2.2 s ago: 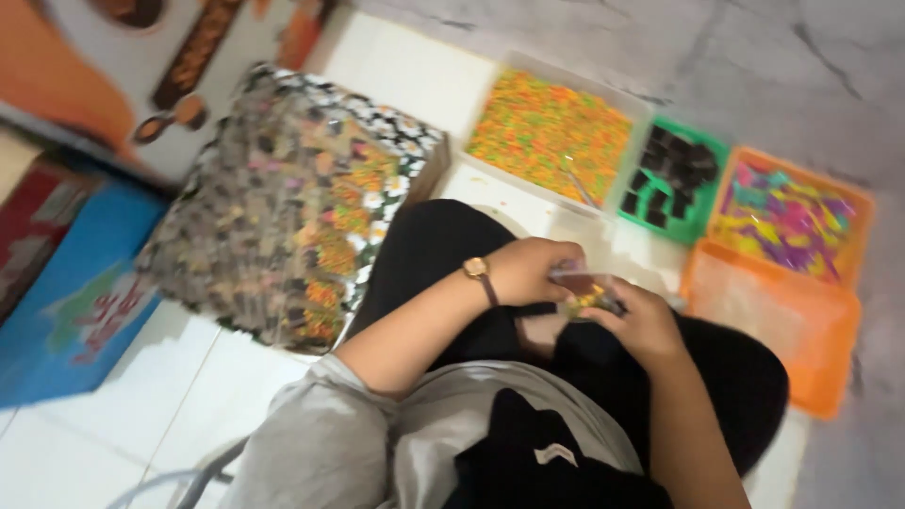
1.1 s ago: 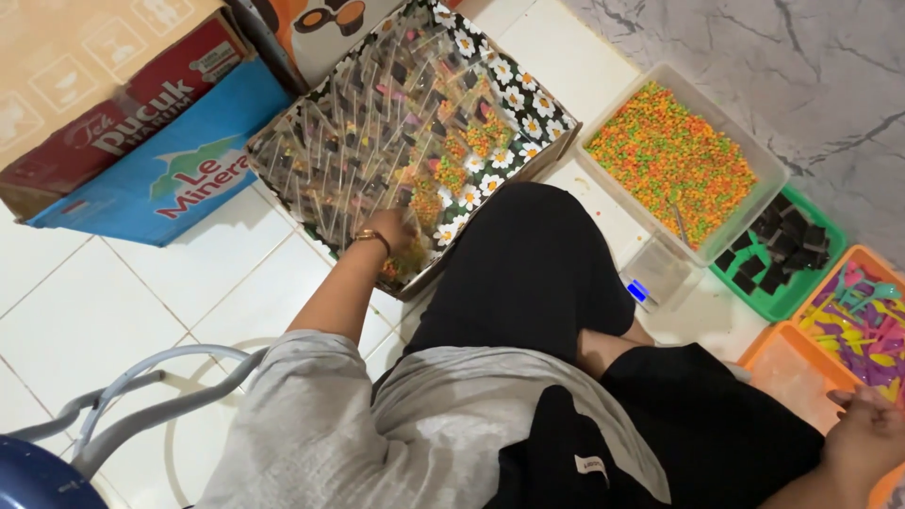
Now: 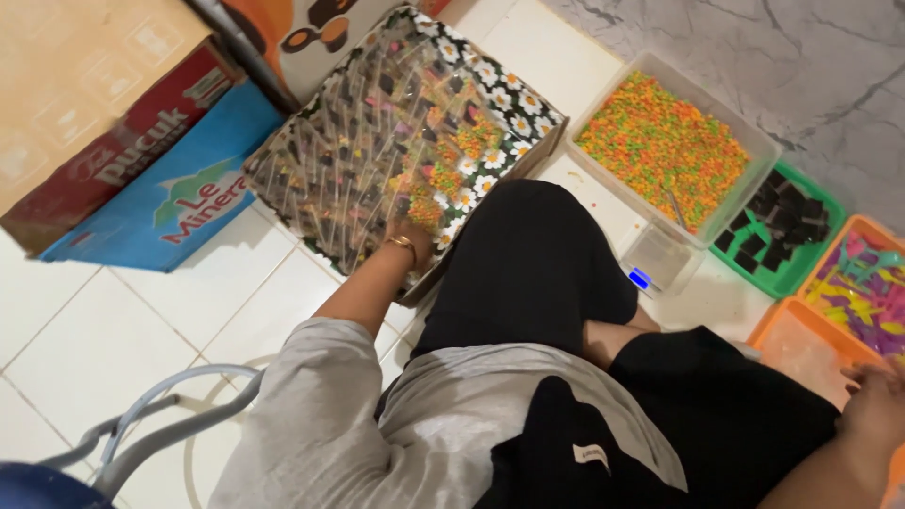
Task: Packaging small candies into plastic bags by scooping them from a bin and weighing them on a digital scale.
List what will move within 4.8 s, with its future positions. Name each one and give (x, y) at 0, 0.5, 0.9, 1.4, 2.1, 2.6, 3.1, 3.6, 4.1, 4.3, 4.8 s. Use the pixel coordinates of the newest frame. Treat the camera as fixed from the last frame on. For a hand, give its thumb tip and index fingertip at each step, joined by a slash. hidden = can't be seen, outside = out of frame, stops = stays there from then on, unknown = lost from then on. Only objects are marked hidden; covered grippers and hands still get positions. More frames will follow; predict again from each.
clear bag filled with candies: (419, 222) hidden hidden hidden hidden hidden hidden (436, 271) stops
small clear plastic bag: hidden hidden hidden (797, 391) outside (685, 297) (677, 302) (684, 326) (672, 355) (698, 346) (673, 368)
left hand: (424, 266)/(422, 253) (523, 184)/(511, 192) (547, 164)/(560, 173) (572, 157)/(585, 171) (562, 159)/(574, 171) (638, 288)/(658, 228) (675, 334)/(704, 252) (685, 353)/(732, 302) (665, 364)/(732, 335) (670, 367)/(720, 317) (687, 412)/(684, 387)
right hand: (870, 373)/(858, 364) outside/(902, 442) (897, 455)/(868, 454) (783, 409)/(808, 415) outside (715, 345)/(728, 317) (690, 329)/(713, 306) (699, 340)/(710, 321) (676, 349)/(675, 344) (725, 355)/(744, 332) (671, 387)/(683, 384)

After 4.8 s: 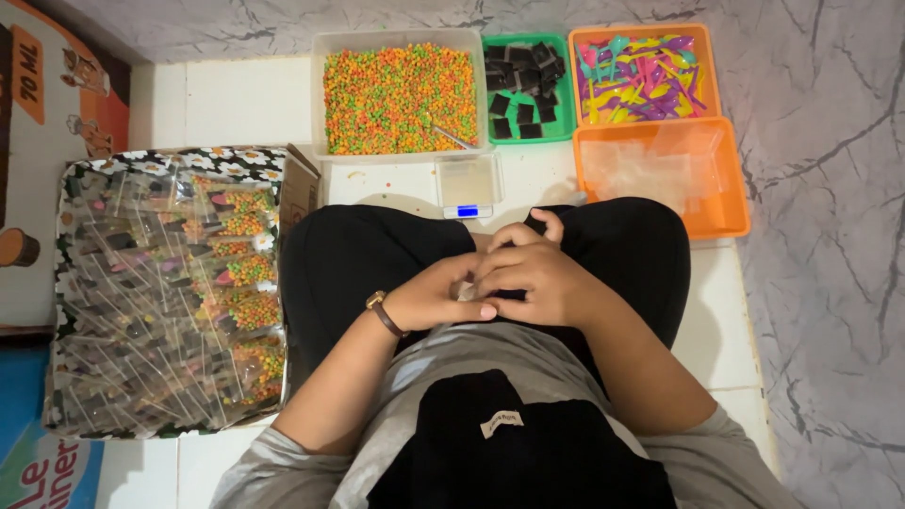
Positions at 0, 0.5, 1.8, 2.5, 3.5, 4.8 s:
small clear plastic bag: (468, 288) (475, 274) (481, 245) (474, 221) (471, 221) (507, 238)
left hand: (499, 314)/(494, 291) (489, 308)/(497, 264) (415, 241)/(436, 263) (422, 235)/(420, 224) (417, 238)/(422, 239) (468, 291)/(505, 201)
right hand: (475, 305)/(484, 293) (474, 302)/(473, 302) (523, 228)/(523, 257) (527, 215)/(504, 215) (529, 218)/(508, 223) (526, 280)/(518, 254)

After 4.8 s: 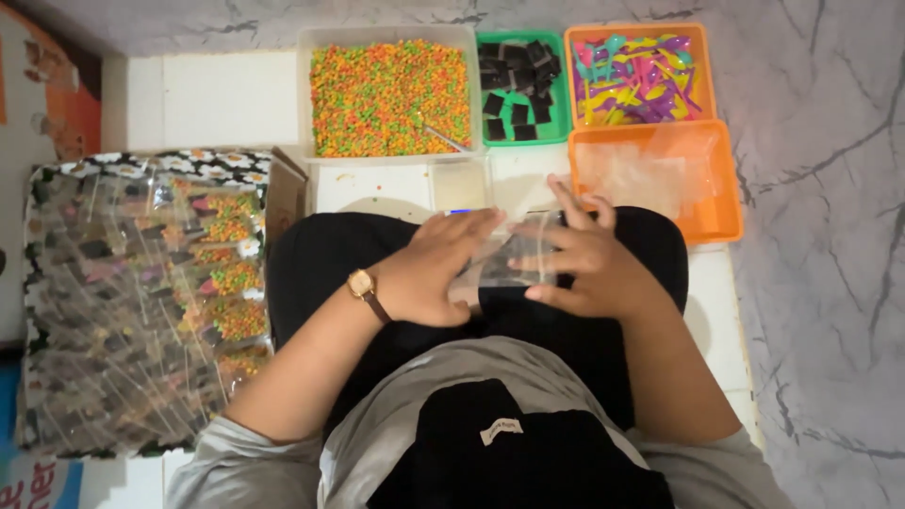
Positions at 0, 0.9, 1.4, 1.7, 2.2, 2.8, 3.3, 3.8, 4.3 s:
small clear plastic bag: (505, 254) (460, 172) (442, 172) (442, 173) (440, 179) (439, 189) (446, 193) (447, 192) (453, 189)
small purple plastic spoon: hidden hidden hidden (645, 97) (543, 110) (448, 181) (445, 189) stops
left hand: (465, 309)/(502, 216) (474, 200)/(458, 144) (451, 193)/(429, 154) (455, 192)/(432, 152) (454, 199)/(433, 155) (456, 205)/(435, 161) (457, 202)/(446, 158) (459, 202)/(451, 157) (468, 207)/(454, 157)
right hand: (525, 299)/(516, 271) (570, 131)/(564, 118) (615, 117)/(629, 110) (645, 96)/(640, 91) (548, 113)/(542, 100) (464, 189)/(451, 173) (450, 203)/(450, 187) (451, 204)/(454, 198) (465, 197)/(462, 194)

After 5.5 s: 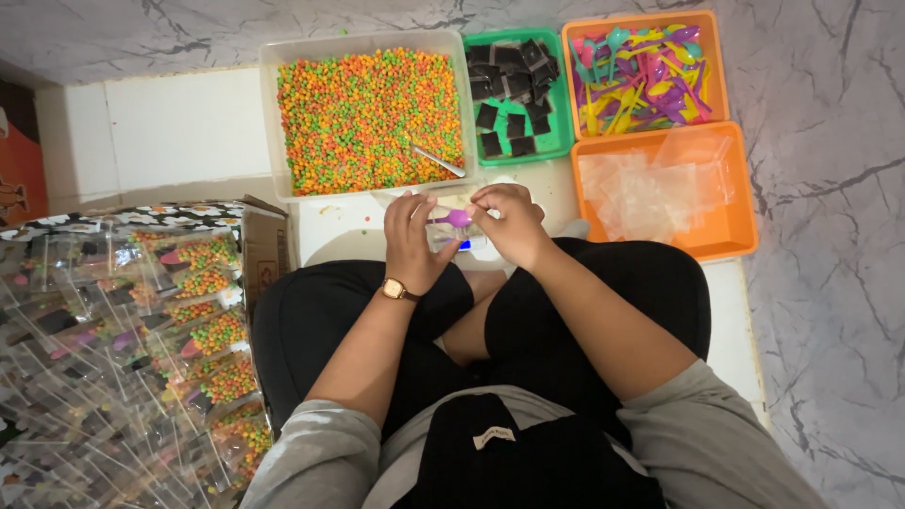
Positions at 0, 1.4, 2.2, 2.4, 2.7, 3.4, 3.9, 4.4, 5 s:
small clear plastic bag: (448, 223) (360, 166) (348, 153) (347, 151) (353, 156) (338, 157) (340, 157) (319, 161) (328, 156)
small purple plastic spoon: (455, 219) (369, 171) (355, 154) (355, 154) (358, 155) (344, 156) (345, 154) (323, 154) (331, 149)
metal spoon: (434, 160) (431, 155) (414, 131) (433, 108) (440, 69) (324, 103) (409, 99) (398, 148) (400, 174)
left hand: (458, 239)/(435, 197) (390, 185)/(334, 137) (381, 167)/(321, 124) (381, 165)/(319, 122) (385, 167)/(325, 122) (373, 163)/(307, 132) (374, 161)/(309, 130) (356, 158)/(283, 137) (364, 157)/(294, 129)
right hand: (467, 208)/(473, 219) (465, 167)/(461, 165) (433, 131)/(435, 129) (459, 102)/(460, 98) (457, 84)/(451, 70) (344, 120)/(328, 109) (431, 127)/(422, 112) (416, 163)/(405, 152) (418, 182)/(407, 170)

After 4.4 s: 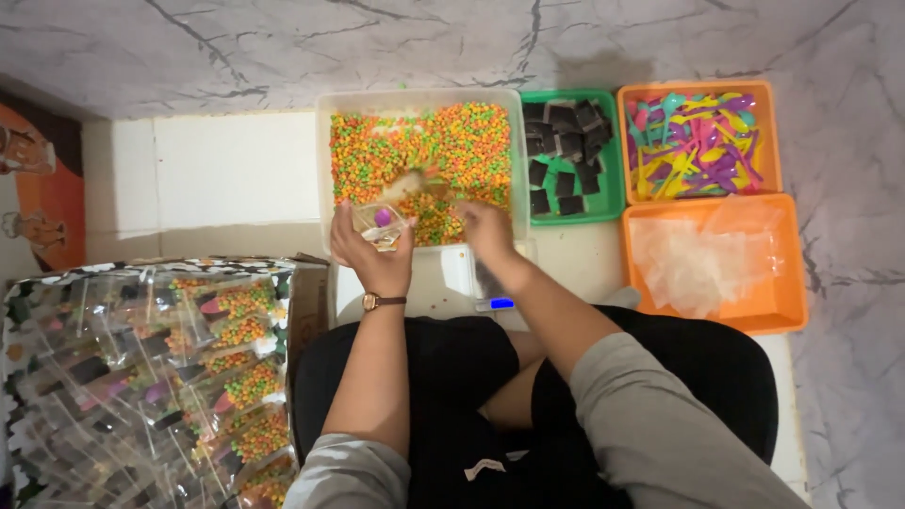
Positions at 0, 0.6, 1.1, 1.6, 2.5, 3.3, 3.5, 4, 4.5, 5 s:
small clear plastic bag: (379, 225) (389, 221) (409, 218) (415, 220) (424, 231) (431, 227) (429, 223) (429, 224) (437, 232) (439, 229)
small purple plastic spoon: (383, 218) (391, 214) (412, 213) (419, 214) (428, 231) (434, 230) (431, 223) (428, 228) (433, 241) (437, 240)
metal spoon: (444, 199) (447, 231) (502, 142) (504, 166) (510, 207) (479, 193) (520, 165) (514, 213) (520, 202) (482, 199)
left hand: (414, 221)/(346, 202) (422, 221)/(358, 195) (437, 227)/(382, 185) (442, 232)/(389, 187) (454, 242)/(407, 205) (452, 234)/(418, 204) (451, 234)/(416, 204) (455, 238)/(414, 196) (462, 245)/(424, 207) (463, 239)/(427, 203)
right hand: (465, 219)/(454, 208) (470, 244)/(460, 231) (514, 149)/(510, 141) (524, 166)/(517, 162) (548, 197)/(536, 195) (521, 188)/(510, 184) (563, 170)/(552, 164) (544, 201)/(534, 201) (553, 192)/(541, 191) (515, 195)/(502, 191)

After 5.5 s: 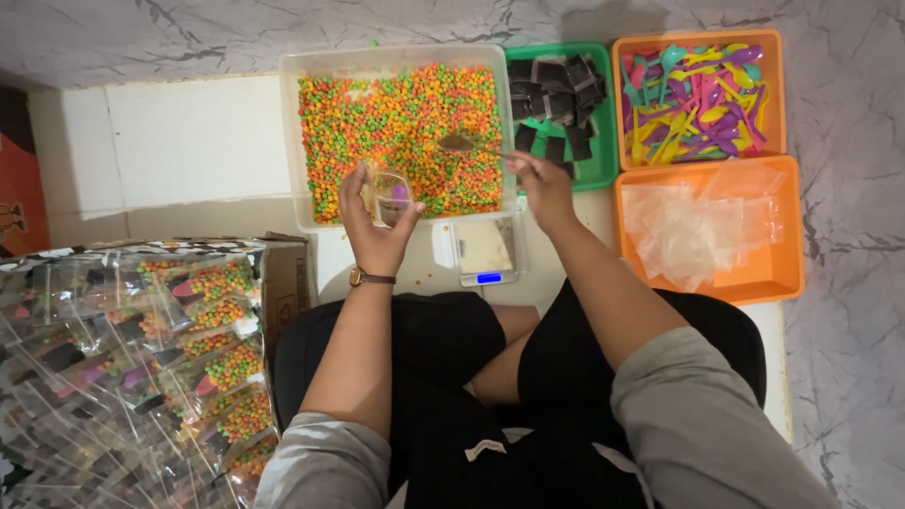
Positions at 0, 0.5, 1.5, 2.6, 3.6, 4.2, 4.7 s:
small clear plastic bag: (387, 197) (392, 197) (400, 197) (408, 201) (369, 188) (374, 192) (411, 205)
small purple plastic spoon: (397, 194) (399, 195) (398, 207) (404, 211) (381, 188) (387, 187) (415, 212)
metal spoon: (484, 148) (478, 193) (454, 159) (489, 190) (476, 149) (461, 201) (487, 158)
left hand: (423, 202)/(362, 163) (423, 204)/(362, 163) (425, 204)/(383, 172) (436, 214)/(392, 173) (387, 190)/(345, 166) (406, 196)/(345, 167) (436, 212)/(399, 180)
right hand: (518, 163)/(512, 154) (506, 180)/(502, 181) (509, 156)/(495, 148) (520, 176)/(513, 176) (516, 159)/(509, 151) (493, 192)/(483, 190) (536, 148)/(523, 144)

